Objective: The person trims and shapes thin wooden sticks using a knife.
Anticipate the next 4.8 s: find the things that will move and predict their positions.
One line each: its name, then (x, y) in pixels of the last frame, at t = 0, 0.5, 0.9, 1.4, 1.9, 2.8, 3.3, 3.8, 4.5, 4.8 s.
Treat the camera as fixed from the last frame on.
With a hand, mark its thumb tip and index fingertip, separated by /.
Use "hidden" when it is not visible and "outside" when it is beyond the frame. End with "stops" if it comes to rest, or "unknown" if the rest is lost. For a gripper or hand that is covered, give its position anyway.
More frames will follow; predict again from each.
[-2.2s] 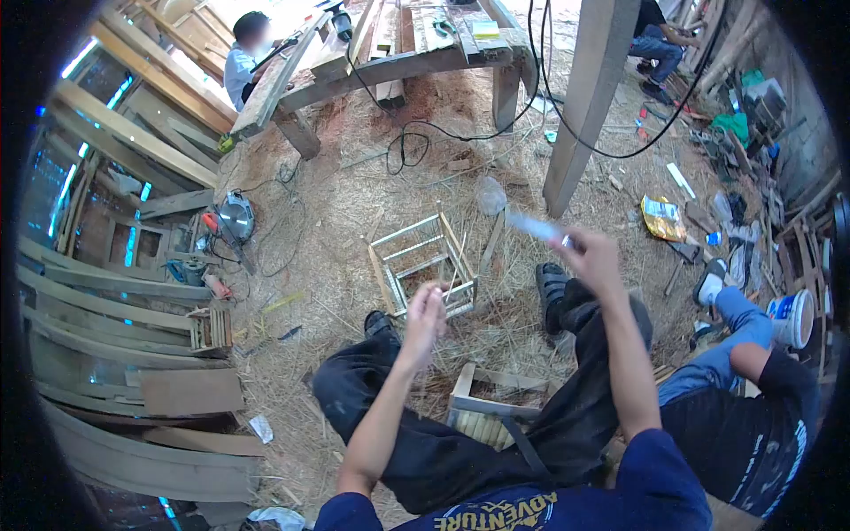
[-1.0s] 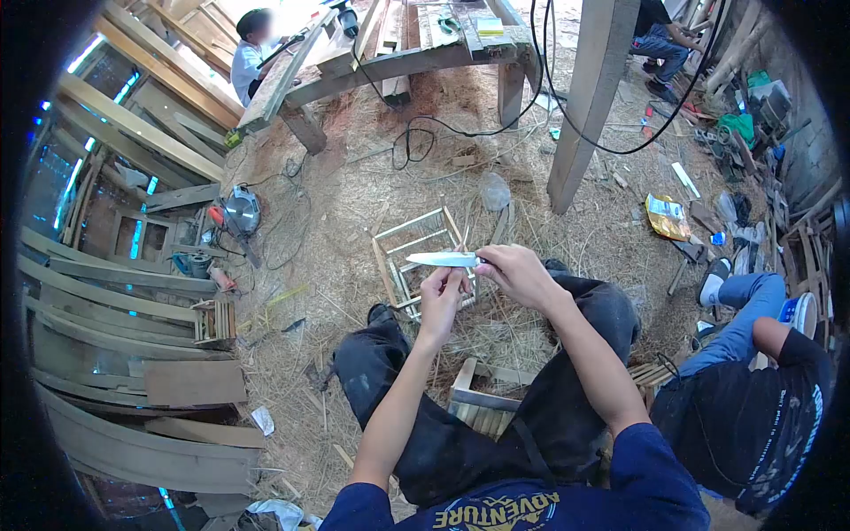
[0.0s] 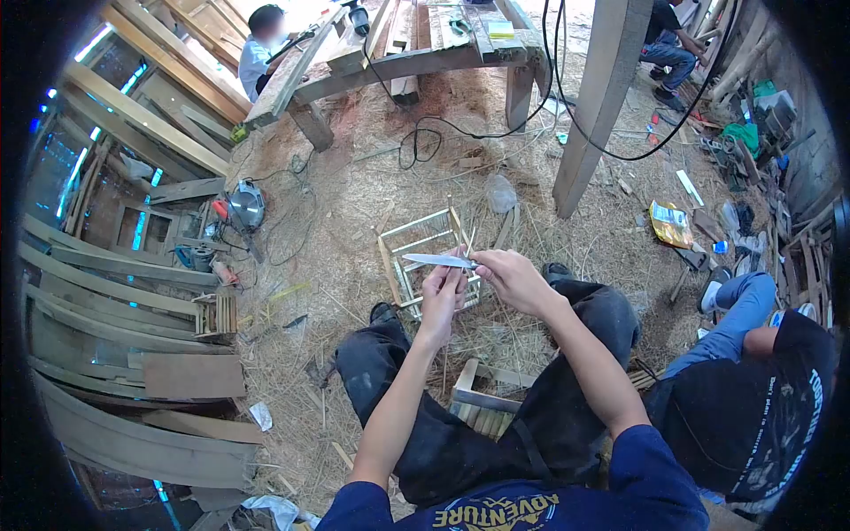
steel knife with dark handle: (449, 262) (448, 261) (472, 230) (466, 239) (469, 249) (514, 192) (513, 210) (492, 241) (471, 226) (493, 216)
long thin wooden stick: (465, 255) (432, 272) (473, 243) (470, 245) (476, 244) (447, 249) (474, 253) (418, 263) (432, 164) (424, 157)
left hand: (458, 265)/(463, 249) (436, 269)/(438, 246) (470, 230)/(476, 210) (473, 238)/(477, 218) (476, 248)/(480, 228) (442, 251)/(455, 247) (475, 257)/(478, 254) (466, 267)/(459, 262) (462, 235)/(467, 232) (446, 231)/(452, 234)
right hand: (477, 271)/(471, 255) (481, 269)/(474, 252) (502, 243)/(497, 227) (495, 245)/(489, 232) (499, 253)/(493, 234) (536, 212)/(537, 202) (505, 225)/(510, 221) (492, 263)/(499, 263) (471, 247)/(464, 250) (490, 236)/(488, 238)

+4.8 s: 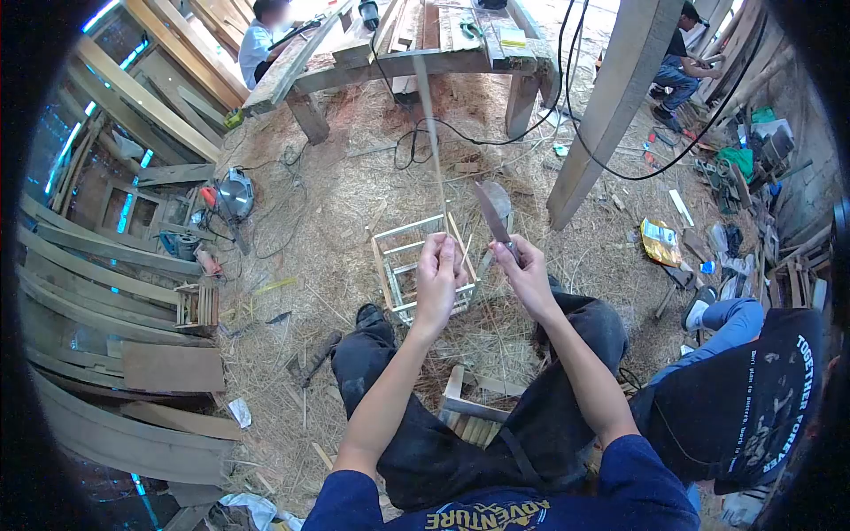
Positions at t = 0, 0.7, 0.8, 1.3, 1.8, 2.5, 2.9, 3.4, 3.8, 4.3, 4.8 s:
steel knife with dark handle: (499, 228) (465, 257) (466, 258) (465, 258) (468, 264) (492, 244) (514, 223) (478, 245) (487, 255) (490, 256) (463, 262)
long thin wooden stick: (436, 162) (510, 181) (509, 181) (505, 184) (508, 183) (475, 212) (475, 236) (467, 229) (499, 241) (476, 254) (474, 261)
left hand: (453, 241)/(458, 244) (470, 260)/(475, 260) (471, 261)/(476, 260) (470, 261)/(474, 253) (472, 267)/(479, 262) (450, 287)/(460, 293) (452, 300)/(459, 300) (459, 257)/(469, 253) (485, 278)/(496, 269) (463, 286)/(475, 279) (473, 275)/(479, 284)
right hand: (496, 248)/(492, 250) (488, 269)/(492, 253) (488, 270)/(493, 254) (490, 270)/(491, 251) (494, 272)/(496, 254) (520, 249)/(524, 237) (532, 240)/(538, 229) (501, 256)/(504, 241) (511, 264)/(514, 247) (514, 266)/(516, 251) (490, 271)/(492, 253)

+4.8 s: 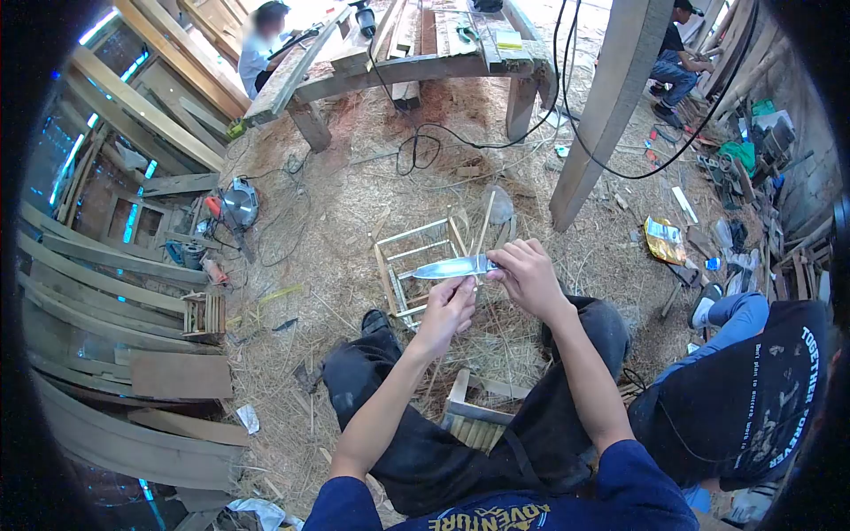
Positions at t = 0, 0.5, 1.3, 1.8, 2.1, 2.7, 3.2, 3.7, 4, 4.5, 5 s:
steel knife with dark handle: (462, 267) (537, 228) (463, 263) (467, 278) (474, 277) (442, 283) (451, 286) (494, 231) (488, 221) (508, 211) (457, 265)
long thin wooden stick: (473, 265) (453, 281) (471, 258) (476, 260) (472, 261) (452, 279) (458, 281) (438, 276) (439, 264) (446, 262) (463, 259)
left hand: (472, 279)/(478, 288) (446, 297)/(459, 286) (469, 267)/(474, 250) (472, 275)/(476, 258) (465, 281)/(470, 271) (454, 287)/(457, 293) (456, 294)/(460, 302) (438, 287)/(441, 271) (438, 269)/(441, 252) (445, 258)/(452, 256) (458, 262)/(464, 255)
right hand: (489, 275)/(491, 257) (561, 240)/(568, 233) (489, 273)/(490, 260) (491, 285)/(493, 269) (501, 279)/(506, 263) (471, 289)/(472, 275) (484, 284)/(488, 270) (516, 248)/(522, 242) (509, 241)/(517, 236) (525, 236)/(529, 238) (484, 277)/(491, 268)

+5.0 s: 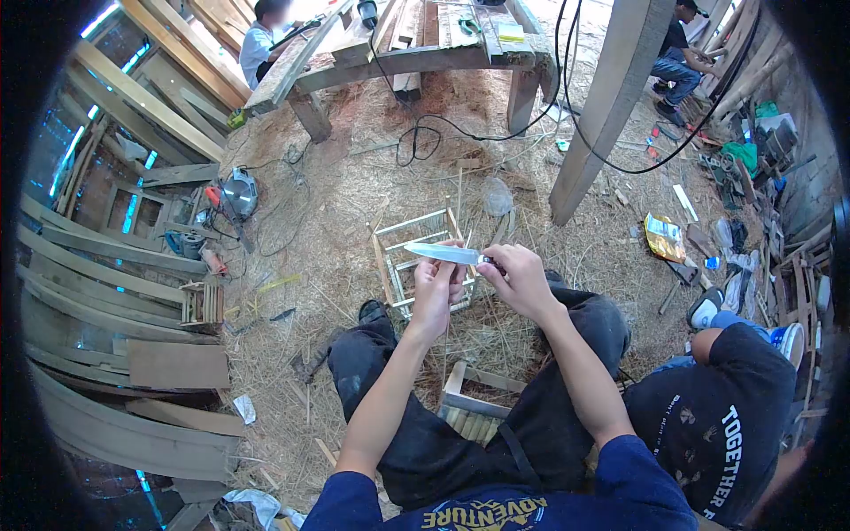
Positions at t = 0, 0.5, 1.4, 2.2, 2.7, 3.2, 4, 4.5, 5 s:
steel knife with dark handle: (453, 255) (454, 260) (510, 223) (456, 255) (462, 269) (560, 181) (484, 222) (464, 255) (500, 225)
long thin wooden stick: (460, 250) (466, 250) (433, 260) (470, 248) (472, 256) (476, 292) (458, 245) (471, 245) (441, 252)
left hand: (454, 252)/(460, 245) (463, 261)/(471, 249) (431, 274)/(437, 257) (467, 258)/(473, 244) (474, 269)/(478, 252) (472, 302)/(483, 292) (455, 245)/(460, 229) (467, 258)/(474, 239) (438, 268)/(442, 248)
right hand: (480, 267)/(488, 259) (482, 270)/(486, 254) (532, 238)/(540, 233) (483, 269)/(488, 255) (488, 280)/(493, 259) (569, 212)/(572, 209) (507, 238)/(510, 230) (490, 258)/(491, 244) (525, 239)/(526, 231)

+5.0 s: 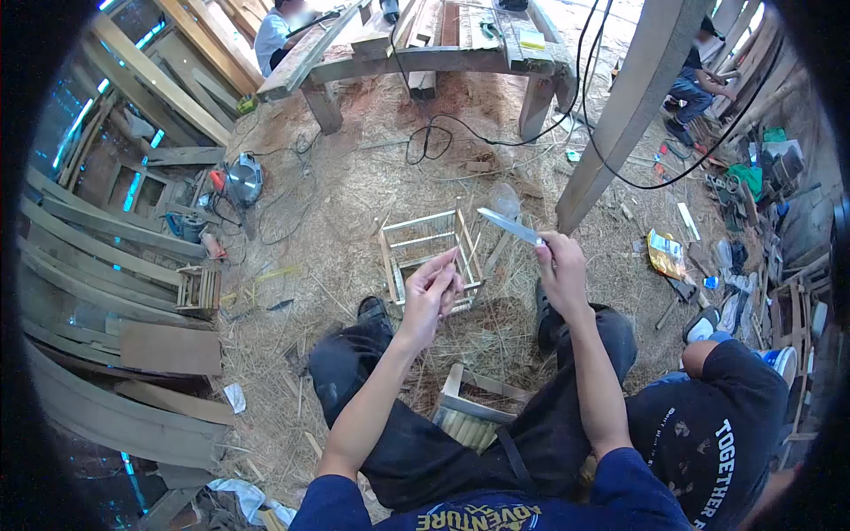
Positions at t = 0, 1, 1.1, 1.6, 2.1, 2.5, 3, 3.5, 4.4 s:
steel knife with dark handle: (515, 230) (480, 261) (480, 260) (546, 211) (503, 223) (544, 241) (551, 252) (548, 265) (492, 242)
long thin wooden stick: (456, 252) (472, 254) (472, 254) (462, 270) (472, 261) (499, 258) (491, 270) (457, 263) (454, 175)
left hand: (452, 268)/(457, 248) (466, 267)/(474, 249) (466, 268)/(474, 249) (459, 280)/(468, 269) (469, 260)/(481, 256) (501, 272)/(510, 263) (494, 278)/(501, 269) (475, 275)/(485, 260) (468, 246)/(476, 245)
right hand: (540, 245)/(541, 237) (503, 269)/(509, 253) (503, 270)/(509, 254) (562, 229)/(568, 225) (521, 242)/(529, 233) (525, 241)/(535, 228) (531, 252)/(541, 250) (524, 263)/(529, 260) (495, 264)/(492, 271)

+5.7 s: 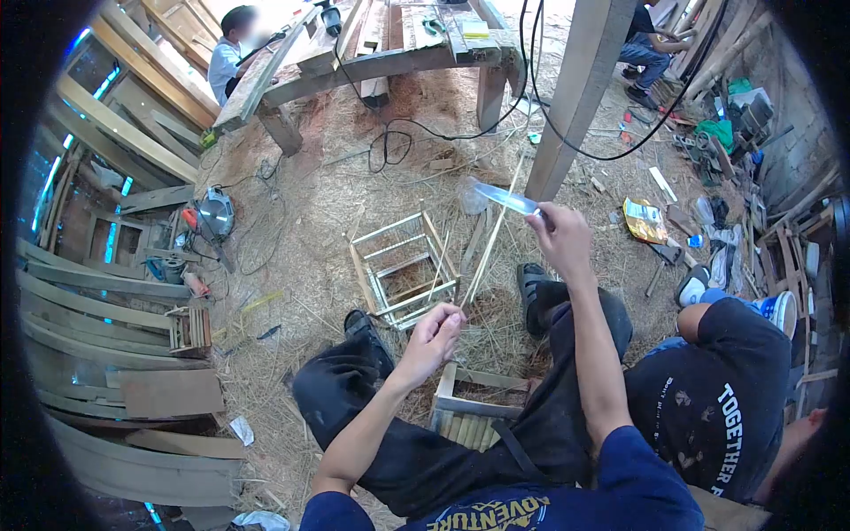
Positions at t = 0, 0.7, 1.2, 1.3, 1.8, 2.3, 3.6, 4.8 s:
steel knife with dark handle: (515, 203) (457, 245) (484, 240) (485, 235) (474, 227) (507, 219) (513, 201) (453, 276)
long thin wooden stick: (487, 250) (448, 272) (451, 291) (448, 294) (443, 292) (427, 291) (481, 251) (471, 227)
left hand: (458, 316)/(465, 322) (447, 270)/(457, 265) (451, 289)/(465, 290) (447, 289)/(462, 292) (438, 300)/(449, 303) (427, 294)/(439, 298) (466, 291)/(478, 290) (447, 285)/(455, 260)
right hand: (529, 220)/(539, 212) (475, 259)/(488, 248) (503, 252)/(513, 238) (502, 247)/(513, 236) (480, 252)/(492, 242) (524, 229)/(535, 225) (498, 225)/(492, 233) (468, 289)/(478, 267)

